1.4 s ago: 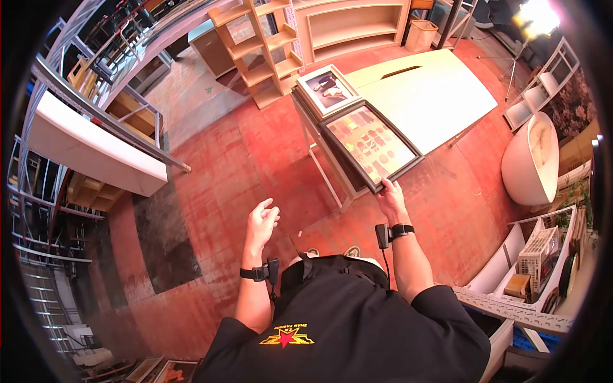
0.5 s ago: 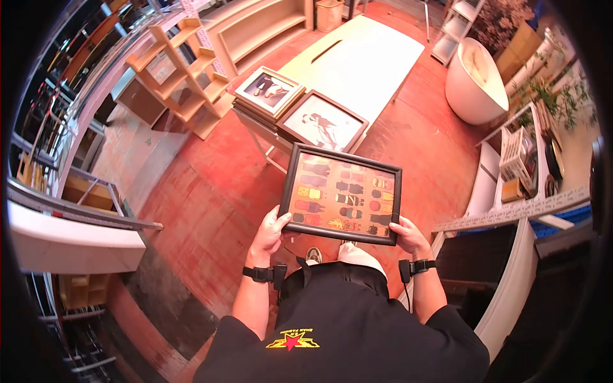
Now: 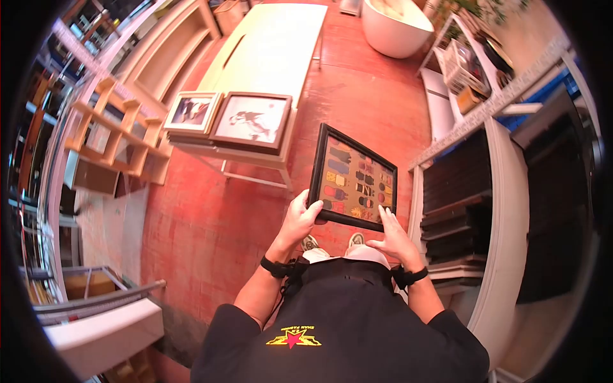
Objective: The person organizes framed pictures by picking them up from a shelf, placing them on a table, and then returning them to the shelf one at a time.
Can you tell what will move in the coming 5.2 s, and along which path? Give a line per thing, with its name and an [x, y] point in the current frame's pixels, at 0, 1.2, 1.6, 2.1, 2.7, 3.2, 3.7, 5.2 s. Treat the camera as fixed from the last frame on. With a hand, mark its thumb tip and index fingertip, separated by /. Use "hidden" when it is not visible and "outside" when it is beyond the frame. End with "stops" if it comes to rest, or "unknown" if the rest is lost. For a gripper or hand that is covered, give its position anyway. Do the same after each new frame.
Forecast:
black frame with colorful collage: [355, 179] [520, 329] [526, 322] [538, 306] [547, 293] [542, 296] [542, 296] hidden
left hand: [321, 202]/[325, 193] [480, 292]/[489, 274] [470, 274]/[477, 260] [469, 277]/[471, 263] [470, 284]/[471, 269] [460, 279]/[461, 263] [420, 249]/[416, 229] [245, 151]/[243, 163]
right hand: [369, 242]/[382, 206] [488, 327]/[491, 326] [501, 322]/[509, 321] [521, 307]/[523, 308] [524, 298]/[533, 296] [515, 305]/[521, 307] [501, 252]/[497, 255] [301, 103]/[303, 102]

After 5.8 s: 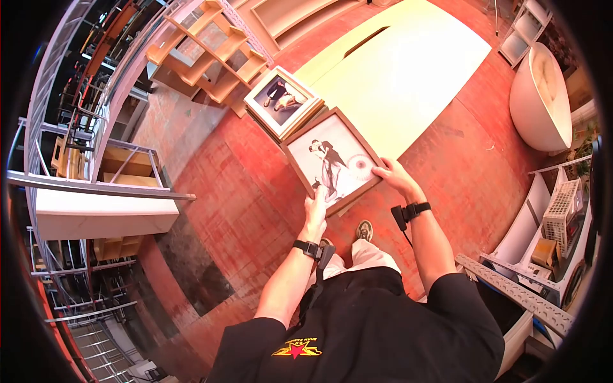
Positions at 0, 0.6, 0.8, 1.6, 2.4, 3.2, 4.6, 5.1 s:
brown frame stack with dancing couple photo: [334, 160] [387, 156] [397, 143] [403, 109] stops
white frame pair with cartoon picture: hidden [333, 152] [333, 152] [333, 152] [334, 161] [345, 225] outside outside
left hand: [322, 186]/[324, 184] [362, 168]/[354, 157] [363, 153]/[355, 148] [314, 199]/[312, 202] [328, 196]/[326, 200] [334, 232]/[338, 227] outside outside
right hand: [373, 169]/[374, 159] [409, 192]/[403, 183] [416, 182]/[410, 174] [410, 139]/[415, 136] [375, 178]/[375, 181] [395, 222]/[396, 209] outside outside

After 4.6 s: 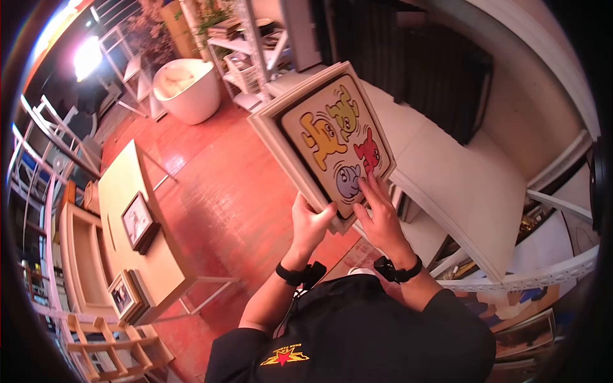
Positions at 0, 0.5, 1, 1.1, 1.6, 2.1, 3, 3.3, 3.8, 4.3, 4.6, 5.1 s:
white frame pair with cartoon picture: [328, 144] [482, 142] [504, 151] [503, 149] [495, 128] [485, 110] [484, 114] [484, 114] hidden hidden hidden hidden
left hand: [333, 203]/[325, 184] [451, 194]/[445, 167] [470, 204]/[474, 176] [470, 206]/[472, 176] [417, 192]/[412, 175] [411, 174]/[404, 163] [357, 197]/[349, 187] [282, 237]/[274, 228] [217, 332]/[213, 329] [195, 342]/[196, 341] [166, 329]/[169, 331] [154, 331]/[162, 334]
right hand: [357, 206]/[365, 177] [445, 192]/[463, 166] [476, 182]/[484, 180] [477, 180]/[486, 179] [480, 144]/[489, 144] [476, 124]/[484, 118] [475, 129]/[481, 125] [390, 131]/[390, 134] [242, 211]/[242, 205] [200, 226]/[199, 220] [175, 224]/[175, 219] [154, 252]/[157, 246]

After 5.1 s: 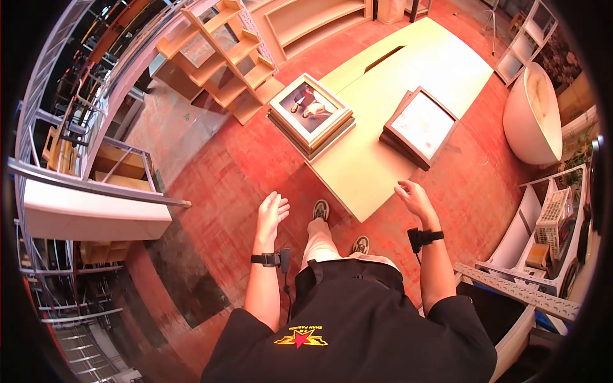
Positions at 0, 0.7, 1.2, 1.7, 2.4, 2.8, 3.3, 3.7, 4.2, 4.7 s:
cream frame stack with couple portrait: [308, 108] [311, 111] [306, 115] [307, 116] [372, 86] [373, 96] stops
bronze frame stack with bridal photo: hidden hidden hidden hidden [307, 120] [307, 120] [305, 120] [306, 114] [311, 112] [331, 130]
white frame with kissing couple photo: hidden hidden hidden hidden hidden hidden hidden [257, 86] [257, 86] [288, 106]
left hand: [277, 195]/[275, 193] [301, 133]/[289, 138] [298, 134]/[290, 136] [300, 141]/[294, 139] [286, 135]/[283, 133] [286, 140]/[283, 141] [295, 138]/[291, 137] [294, 130]/[284, 126] [294, 131]/[285, 120] [292, 138]/[294, 144]
right hand: [396, 189]/[401, 182] [341, 114]/[348, 118] [334, 122]/[340, 124] [333, 119]/[342, 119] [383, 101]/[383, 106] [379, 115]/[380, 121] [334, 120]/[343, 122] [337, 119]/[344, 125] [345, 133]/[347, 132] [363, 159]/[368, 155]

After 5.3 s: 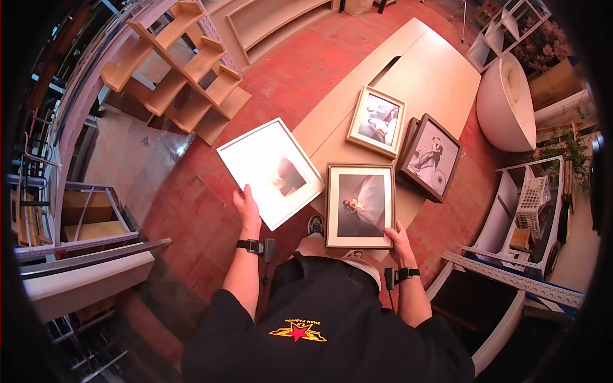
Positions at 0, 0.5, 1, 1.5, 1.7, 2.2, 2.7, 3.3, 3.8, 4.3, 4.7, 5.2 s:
white frame with kissing couple photo: [271, 172] [248, 189] [343, 225] [457, 288] [468, 300] [455, 339] outside outside outside outside outside outside
left hand: [246, 185]/[248, 189] [215, 206]/[219, 203] [280, 221]/[284, 212] [403, 246]/[403, 241] [430, 256]/[429, 250] [440, 309]/[445, 301] [427, 380]/[438, 370] outside outside outside outside outside
right hand: [386, 228]/[387, 219] [381, 217]/[382, 214] [406, 238]/[402, 233] [442, 288]/[440, 275] [443, 302]/[442, 289] [413, 345]/[414, 336] outside outside outside outside outside outside

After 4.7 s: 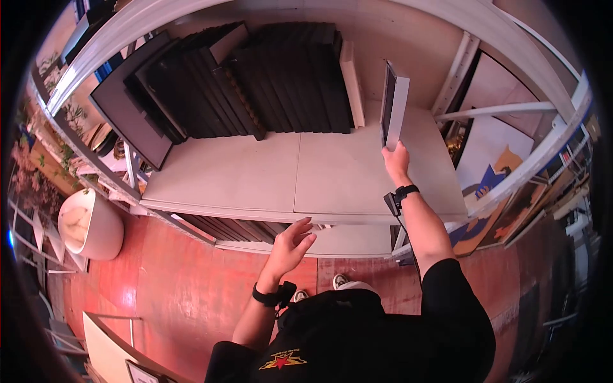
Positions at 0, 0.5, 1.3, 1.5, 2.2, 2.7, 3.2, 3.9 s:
white frame with kissing couple photo: [394, 105] [372, 83] [364, 82] [366, 81] [366, 81] [367, 106] [367, 106] hidden
left hand: [314, 237]/[308, 219] [323, 220]/[311, 208] [337, 219]/[324, 210] [334, 229]/[321, 221] [325, 250]/[311, 243] [272, 314]/[260, 303] outside outside
right hand: [384, 148]/[391, 144] [371, 121]/[376, 117] [364, 122]/[368, 113] [364, 123]/[376, 107] [363, 121]/[372, 104] [315, 179]/[321, 183] [234, 328]/[228, 318] [197, 364]/[190, 357]

